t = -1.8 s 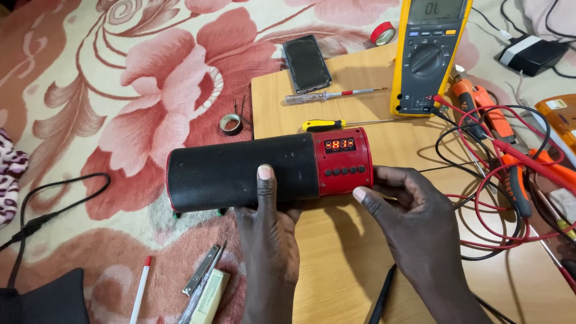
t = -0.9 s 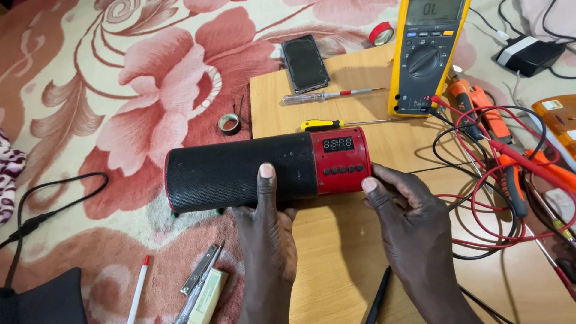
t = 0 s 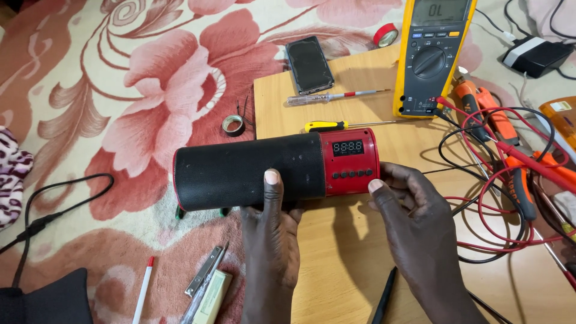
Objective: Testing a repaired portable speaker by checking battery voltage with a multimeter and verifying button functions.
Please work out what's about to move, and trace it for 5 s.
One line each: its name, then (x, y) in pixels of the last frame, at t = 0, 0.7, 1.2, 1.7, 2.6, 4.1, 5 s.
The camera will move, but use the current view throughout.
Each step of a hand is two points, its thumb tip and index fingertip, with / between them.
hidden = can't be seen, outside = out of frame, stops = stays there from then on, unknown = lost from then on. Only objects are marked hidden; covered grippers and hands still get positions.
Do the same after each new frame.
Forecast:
red and black portable speaker: (276, 170) (276, 170) (288, 176) (286, 174) (306, 178) (288, 192) (305, 189)
purple cylindrical battery: hidden hidden hidden hidden (367, 142) (363, 170) (375, 165)
left hand: (271, 176)/(257, 162) (271, 177)/(259, 162) (271, 189)/(248, 152) (172, 213)/(229, 149) (207, 198)/(211, 176) (166, 200)/(192, 170) (188, 187)/(210, 162)
right hand: (375, 185)/(374, 168) (375, 184)/(374, 169) (427, 155)/(369, 163) (398, 170)/(382, 160) (404, 183)/(407, 154) (389, 209)/(402, 164) (397, 193)/(398, 152)

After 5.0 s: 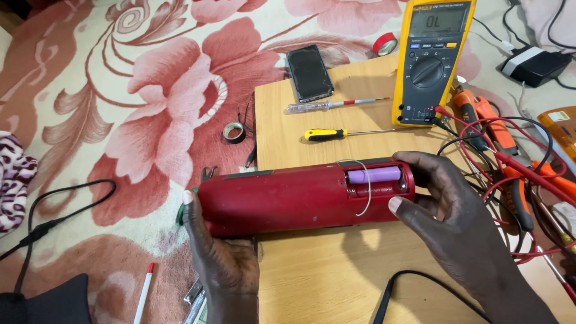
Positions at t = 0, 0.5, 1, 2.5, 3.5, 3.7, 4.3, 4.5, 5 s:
red and black portable speaker: (304, 198) (312, 196) (324, 192) (338, 197) (335, 192) (336, 193) (344, 192) (343, 192) (340, 186)
purple cylindrical battery: (373, 175) (381, 174) (390, 168) hidden hidden hidden hidden hidden hidden
left hand: (189, 196)/(212, 170) (200, 194)/(210, 188) (210, 200)/(221, 189) (225, 188)/(246, 223) (232, 188)/(251, 189) (236, 190)/(237, 188) (249, 188)/(256, 198) (247, 189)/(249, 187) (254, 186)/(244, 183)
right hand: (395, 202)/(397, 161) (403, 204)/(405, 159) (416, 202)/(411, 154) (430, 161)/(445, 216) (430, 165)/(413, 189) (429, 166)/(415, 195) (445, 165)/(427, 196) (449, 164)/(427, 179) (448, 165)/(445, 173)

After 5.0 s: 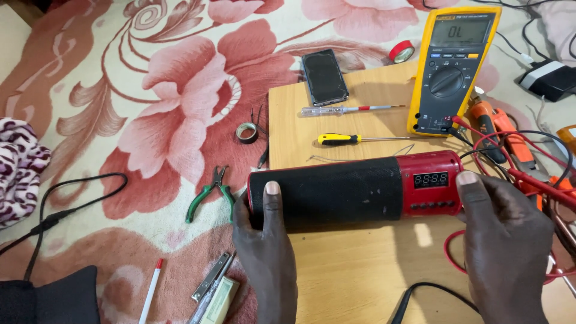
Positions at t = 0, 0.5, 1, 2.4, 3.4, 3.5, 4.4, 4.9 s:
red and black portable speaker: (355, 191) (340, 189) (333, 187) (320, 192) (321, 199) (322, 195) (324, 215) (326, 221)
left hand: (269, 187)/(258, 183) (270, 186)/(238, 186) (329, 196)/(277, 164) (351, 227)/(328, 165) (362, 227)/(327, 178) (360, 219)/(328, 182) (387, 251)/(340, 183) (406, 244)/(368, 188)
right hand: (466, 176)/(462, 183) (444, 178)/(448, 188) (439, 178)/(439, 189) (432, 186)/(422, 191) (427, 180)/(408, 172) (431, 189)/(417, 170) (424, 222)/(423, 172) (424, 224)/(423, 178)

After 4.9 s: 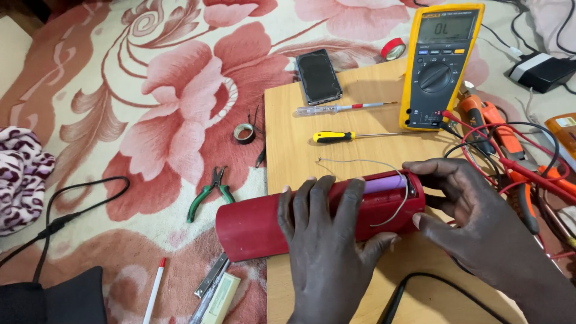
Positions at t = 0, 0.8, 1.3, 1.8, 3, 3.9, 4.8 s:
red and black portable speaker: (320, 216) (316, 212) (314, 212) (314, 212) (340, 253) (345, 282) (338, 264)
purple cylindrical battery: (381, 184) (376, 183) (375, 181) (376, 183) (411, 224) (422, 253) (415, 246)
left hand: (396, 235)/(358, 183) (382, 221)/(354, 182) (381, 221)/(352, 180) (380, 223)/(353, 182) (443, 268)/(381, 221) (477, 286)/(389, 254) (483, 267)/(388, 247)
right hand: (413, 216)/(411, 172) (410, 217)/(410, 174) (416, 208)/(412, 172) (430, 195)/(424, 183) (436, 215)/(425, 206) (426, 208)/(419, 206) (423, 207)/(421, 207)

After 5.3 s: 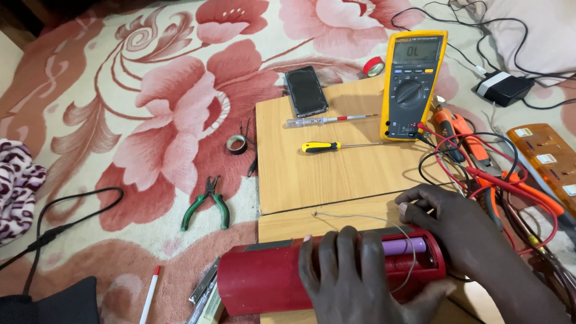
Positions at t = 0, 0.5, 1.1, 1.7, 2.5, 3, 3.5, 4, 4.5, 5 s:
red and black portable speaker: (331, 270) (326, 254) (322, 247) (323, 237) (323, 236) (323, 235) (323, 236) (322, 236) (309, 220) (308, 220)
purple cylindrical battery: (400, 246) (393, 230) (388, 223) (388, 214) (388, 210) (389, 210) (389, 211) (387, 209) (371, 191) (370, 193)
long green-handled screwdriver: hidden hidden (455, 184) (449, 177) (450, 175) (440, 185) (436, 199) (420, 157) (507, 138) (432, 146)
left hand: (461, 273)/(371, 238) (441, 273)/(370, 223) (432, 266)/(367, 218) (427, 257)/(367, 209) (427, 251)/(368, 206) (428, 252)/(369, 206) (429, 252)/(369, 208) (423, 249)/(365, 204) (385, 227)/(352, 191) (383, 230)/(352, 192)
right hand: (403, 209)/(401, 212) (403, 202)/(399, 203) (473, 180)/(474, 179) (450, 186)/(453, 191) (453, 191)/(455, 183) (441, 205)/(438, 197) (442, 233)/(443, 234) (438, 190)/(435, 202) (434, 162)/(437, 157) (427, 173)/(415, 182)

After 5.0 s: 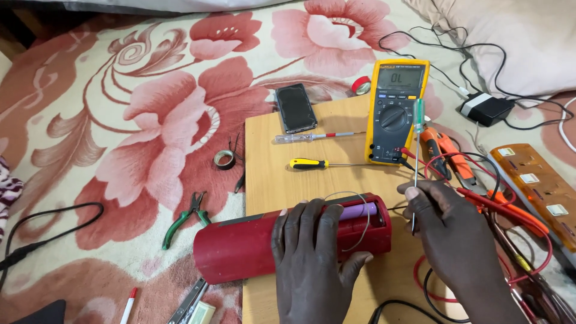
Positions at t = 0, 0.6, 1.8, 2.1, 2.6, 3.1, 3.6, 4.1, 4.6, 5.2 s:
long green-handled screwdriver: (417, 164) (403, 164) (376, 188) (380, 178) (485, 181) (479, 180) (450, 197) (475, 180) (443, 192) (379, 207)
left hand: (369, 249)/(337, 210) (369, 253)/(337, 210) (369, 254)/(339, 211) (369, 256)/(338, 212) (370, 253)/(338, 214) (360, 257)/(337, 209) (362, 230)/(339, 208) (347, 229)/(345, 207) (351, 222)/(340, 216) (353, 227)/(349, 202)
right hand: (413, 191)/(401, 199) (398, 197)/(391, 195) (403, 210)/(405, 203) (409, 210)/(402, 206) (418, 196)/(424, 195) (420, 193)/(419, 195) (410, 201)/(409, 201) (416, 194)/(417, 196) (404, 195)/(403, 198) (401, 225)/(400, 210)

